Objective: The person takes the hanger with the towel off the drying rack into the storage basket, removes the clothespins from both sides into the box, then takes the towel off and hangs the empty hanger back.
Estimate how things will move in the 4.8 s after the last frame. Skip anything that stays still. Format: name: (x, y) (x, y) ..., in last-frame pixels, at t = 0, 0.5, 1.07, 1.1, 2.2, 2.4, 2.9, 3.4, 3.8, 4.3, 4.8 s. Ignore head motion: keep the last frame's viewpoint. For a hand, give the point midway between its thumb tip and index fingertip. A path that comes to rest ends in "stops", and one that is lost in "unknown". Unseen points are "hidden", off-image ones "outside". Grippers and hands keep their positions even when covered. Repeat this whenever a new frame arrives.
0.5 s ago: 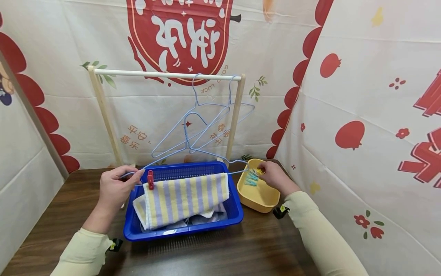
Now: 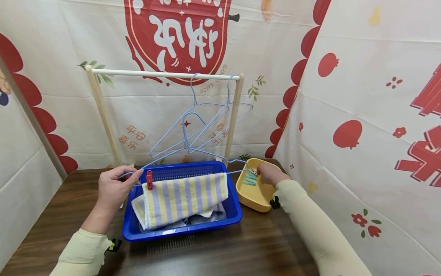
yellow and purple striped towel: (185, 199) (185, 198) (185, 198) (185, 198) (184, 197) (184, 197) (174, 200) (170, 205) stops
right hand: (268, 178) (269, 179) (267, 181) (267, 181) (253, 148) (233, 155) (181, 172) (157, 173) (153, 173) (153, 176) (155, 171)

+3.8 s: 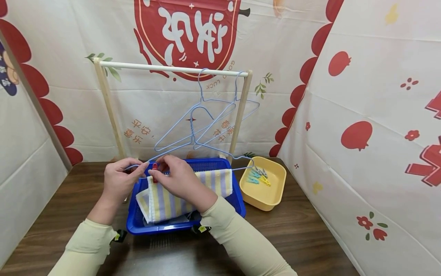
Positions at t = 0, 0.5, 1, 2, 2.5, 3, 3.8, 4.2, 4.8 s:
yellow and purple striped towel: (174, 202) (174, 202) (173, 202) (176, 199) (184, 193) (187, 191) stops
red clothespin: (155, 172) (153, 175) (154, 172) (170, 167) (212, 175) (241, 175) (256, 177) (263, 182) (263, 183)
right hand: (159, 169) (159, 171) (161, 167) (174, 172) (216, 179) (245, 178) (261, 182) (270, 185) (272, 185)

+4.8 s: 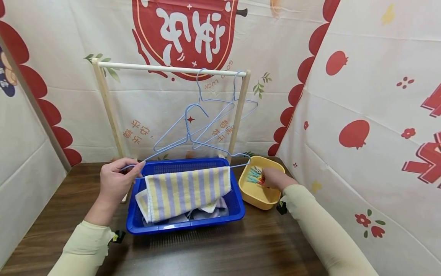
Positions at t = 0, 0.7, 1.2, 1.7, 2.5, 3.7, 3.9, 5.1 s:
yellow and purple striped towel: (188, 192) (187, 191) (187, 191) (187, 190) (185, 193) (184, 191) (183, 189) (184, 169)
right hand: (271, 184) (270, 186) (268, 179) (262, 159) (201, 173) (194, 173) (195, 169) (197, 141)

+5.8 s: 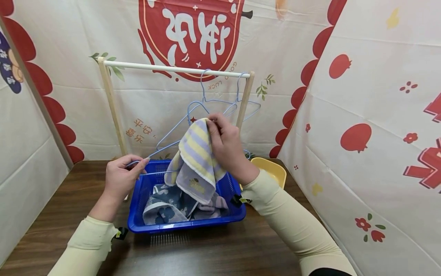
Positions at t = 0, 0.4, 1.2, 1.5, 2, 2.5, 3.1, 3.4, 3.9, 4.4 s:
yellow and purple striped towel: (197, 159) (200, 150) (203, 148) (208, 155) (211, 168) (210, 181) (210, 191) (208, 193) stops
right hand: (213, 122) (224, 112) (232, 105) (234, 110) (230, 130) (222, 149) (214, 175) (212, 179) stops

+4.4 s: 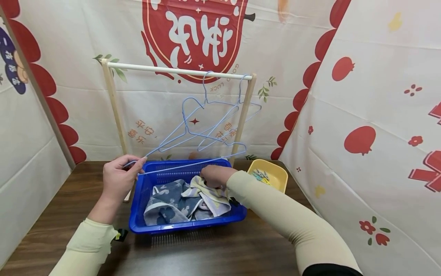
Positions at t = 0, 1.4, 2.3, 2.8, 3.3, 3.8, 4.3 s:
light blue wire hanger: (187, 133) (183, 130) (135, 126) (92, 112) (112, 91) (124, 100) (123, 101)
left hand: (151, 162) (147, 161) (92, 166) (55, 166) (80, 142) (95, 143) (91, 145)
right hand: (214, 183) (235, 171) (236, 174) stops

